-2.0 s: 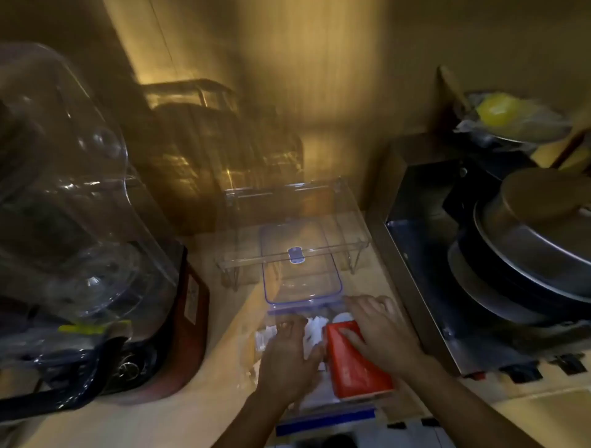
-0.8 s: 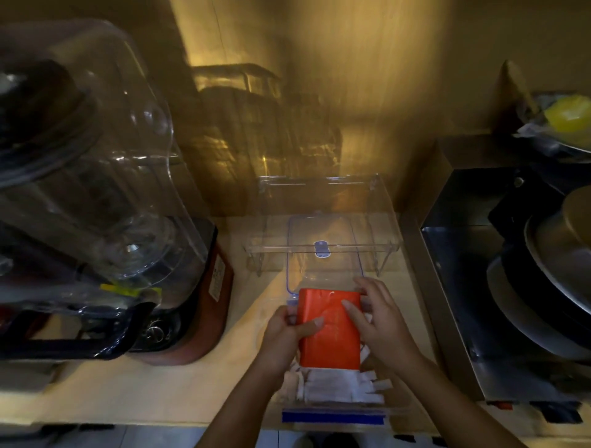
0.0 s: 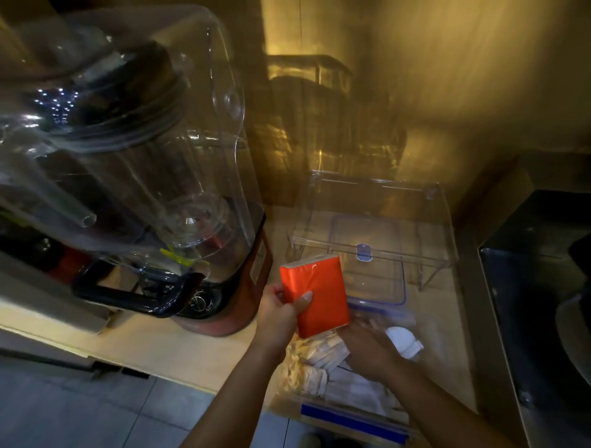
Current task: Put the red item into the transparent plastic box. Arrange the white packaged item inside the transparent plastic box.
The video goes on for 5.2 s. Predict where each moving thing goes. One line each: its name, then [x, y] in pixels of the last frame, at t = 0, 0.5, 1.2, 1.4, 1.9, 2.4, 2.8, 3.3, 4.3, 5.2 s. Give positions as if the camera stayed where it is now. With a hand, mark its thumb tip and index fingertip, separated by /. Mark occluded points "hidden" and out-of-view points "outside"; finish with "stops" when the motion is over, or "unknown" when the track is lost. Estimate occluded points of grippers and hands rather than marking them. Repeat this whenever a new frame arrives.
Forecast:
red rectangular packet: [315, 296] [305, 290] [294, 288] [298, 287] [311, 299] [349, 317] [353, 324] [350, 330] [341, 338] [338, 333]
bunch of white wrapped sticks: [346, 379] [347, 381] [337, 387] [350, 387] [347, 381] [355, 391] [352, 390] [361, 388] stops
left hand: [310, 291]/[292, 280] [301, 285]/[282, 275] [290, 284]/[273, 272] [294, 284]/[278, 273] [307, 299]/[291, 283] [342, 324]/[333, 288] [340, 312]/[346, 285] [351, 345]/[352, 301] [341, 358]/[332, 307] [334, 350]/[335, 318]
right hand: [347, 348]/[329, 316] [353, 368]/[350, 347] [334, 387]/[331, 368] [327, 368]/[324, 355] [332, 352]/[323, 339] [347, 364]/[336, 358] [349, 374]/[334, 362] [366, 331]/[366, 328] [355, 330]/[369, 333] [364, 370]/[361, 363]

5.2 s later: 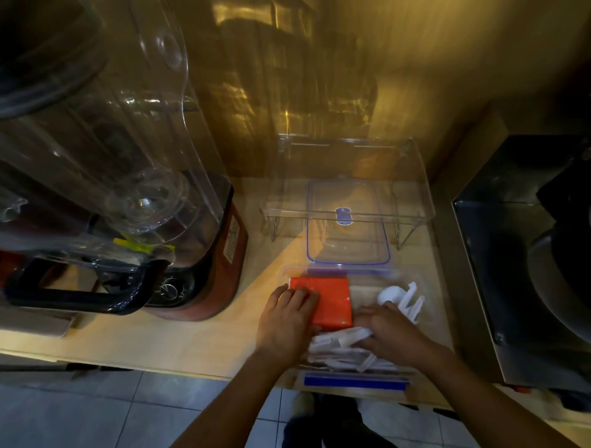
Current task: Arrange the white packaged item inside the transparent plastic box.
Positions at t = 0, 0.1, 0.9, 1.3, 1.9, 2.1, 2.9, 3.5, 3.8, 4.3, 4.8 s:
bunch of white wrapped sticks: [349, 351] [348, 349] [356, 351] [353, 351] [344, 359] [350, 358] [350, 358] [374, 352] [377, 347] [369, 352] [364, 356]
left hand: [320, 318]/[318, 287] [307, 304]/[317, 292] [331, 320]/[333, 314] [324, 329]/[323, 330] [321, 327]/[321, 328] [321, 328]/[321, 301] [322, 324]/[328, 291] [351, 344]/[350, 339] [348, 338]/[353, 340] [357, 342]/[361, 335] [342, 346]/[344, 344]
right hand: [350, 333]/[347, 327] [349, 332]/[350, 325] [363, 337]/[363, 326] [356, 333]/[350, 317] [324, 361]/[327, 368] [330, 352]/[335, 355] [373, 344]/[366, 333] [407, 335]/[382, 316] [414, 307]/[416, 311] [371, 347]/[364, 324] [367, 321]/[361, 321]

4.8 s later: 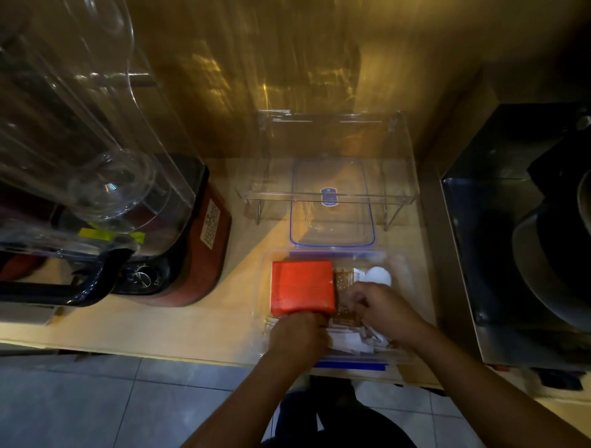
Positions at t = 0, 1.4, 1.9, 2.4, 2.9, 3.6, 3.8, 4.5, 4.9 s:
bunch of white wrapped sticks: [344, 339] [344, 339] [339, 344] [331, 345] [334, 341] stops
small white square pack: hidden [347, 291] [347, 301] [346, 295] [342, 298] [362, 308] [365, 309] [375, 313] [375, 313]
left hand: [324, 329]/[327, 327] [332, 335]/[334, 322] [328, 340]/[328, 340] [334, 355]/[330, 347] [334, 355]/[330, 341] [337, 344]/[335, 337] [339, 346]/[333, 334] [337, 368]/[332, 318] [338, 368]/[333, 318]
right hand: [349, 304]/[344, 304] [355, 294]/[359, 280] [363, 342]/[350, 343] [326, 322]/[328, 306] [355, 318]/[357, 322] [366, 322]/[360, 313] [361, 325]/[355, 317] [363, 337]/[360, 334] [362, 336]/[357, 336]

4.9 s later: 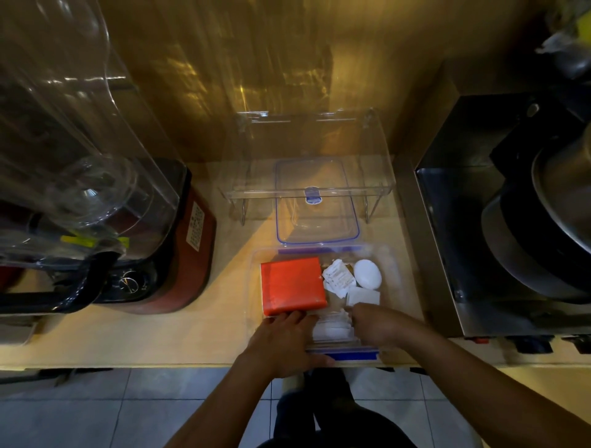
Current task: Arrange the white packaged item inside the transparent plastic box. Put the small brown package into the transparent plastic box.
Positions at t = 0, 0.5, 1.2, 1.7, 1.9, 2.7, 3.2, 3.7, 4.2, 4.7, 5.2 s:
bunch of white wrapped sticks: [328, 328] [326, 324] [323, 323] [310, 318] stops
small brown sachet: [339, 276] [339, 276] [339, 276] [332, 278] [335, 281] [317, 268] [288, 283] [289, 285] [301, 265] [286, 265] [286, 264]
small brown sachet: hidden hidden hidden hidden hidden hidden [333, 271] [332, 272] [308, 266] [289, 265] [289, 264]
small brown sachet: hidden hidden hidden hidden hidden hidden hidden [336, 293] [334, 284] [332, 276] [334, 269]
left hand: [332, 356]/[323, 309] [324, 355]/[324, 328] [322, 354]/[313, 321] [329, 313]/[329, 297] [317, 283]/[317, 281] [327, 276]/[328, 268] [278, 258]/[289, 273] [270, 271]/[281, 280] [295, 251]/[302, 257] [275, 257]/[279, 267] [276, 255]/[277, 264]
right hand: [352, 324]/[347, 325] [347, 326]/[341, 330] [343, 326]/[343, 328] [329, 273]/[323, 262] [338, 269]/[334, 263] [325, 276]/[327, 273] [335, 277]/[330, 254] [339, 253]/[345, 259] [309, 261]/[318, 269] [336, 271]/[330, 263] [329, 263]/[331, 273]

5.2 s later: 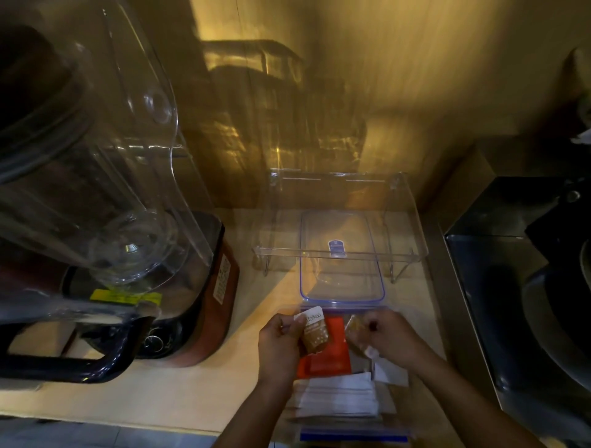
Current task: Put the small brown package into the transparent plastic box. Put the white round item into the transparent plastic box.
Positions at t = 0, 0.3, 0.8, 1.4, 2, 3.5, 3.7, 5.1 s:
small brown sachet: [313, 330] [320, 329] [331, 335] [335, 339] [326, 343] [395, 396] [393, 399] [391, 393]
small brown sachet: [315, 329] [322, 328] [333, 334] [337, 340] [327, 342] [398, 396] [395, 399] [392, 394]
small brown sachet: [361, 336] [364, 317] [343, 329] [339, 341] [328, 344] [398, 399] [396, 401] [393, 395]
white round item: [398, 340] [398, 340] [398, 340] [398, 340] [398, 340] [398, 340] [398, 340] [391, 329]
small white square pack: [391, 372] [391, 372] hidden hidden [381, 369] [357, 332] [357, 332] [369, 332]
left hand: [301, 317]/[304, 328] [310, 313]/[315, 322] [324, 321]/[327, 331] [335, 333]/[338, 336] [316, 330]/[320, 337] [389, 374]/[395, 386] [381, 366]/[376, 361] [361, 335]/[359, 314]
right hand: [356, 329]/[358, 342] [355, 318]/[349, 310] [342, 330]/[338, 323] [332, 336]/[333, 349] [390, 373]/[384, 351] unknown

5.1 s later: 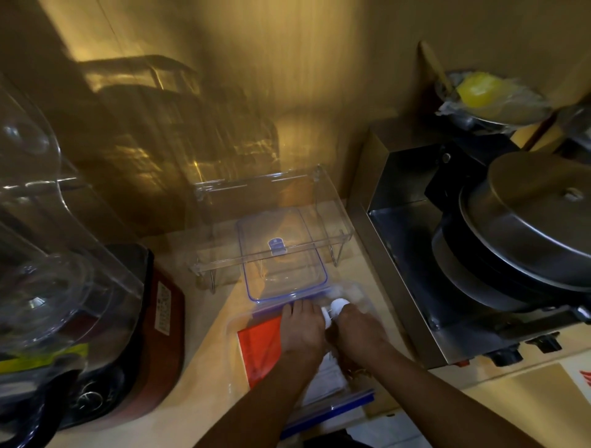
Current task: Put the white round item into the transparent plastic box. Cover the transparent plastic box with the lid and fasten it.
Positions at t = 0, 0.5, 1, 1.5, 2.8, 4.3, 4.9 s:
white round item: [339, 308] [326, 314] [335, 324] [357, 327] [332, 309] [323, 338] [323, 338]
small white square pack: [323, 317] [299, 303] [302, 309] [322, 315] hidden [316, 314] [316, 314]
left hand: [316, 322]/[311, 303] [303, 313]/[292, 286] [311, 314]/[296, 290] [327, 329]/[316, 300] [331, 309]/[328, 309] [256, 305]/[254, 299] [257, 285]/[251, 293]
right hand: [337, 318]/[336, 327] [331, 318]/[329, 295] [331, 338]/[338, 302] [346, 337]/[362, 306] [329, 307]/[324, 301] [327, 287]/[327, 288] [311, 265]/[318, 269]

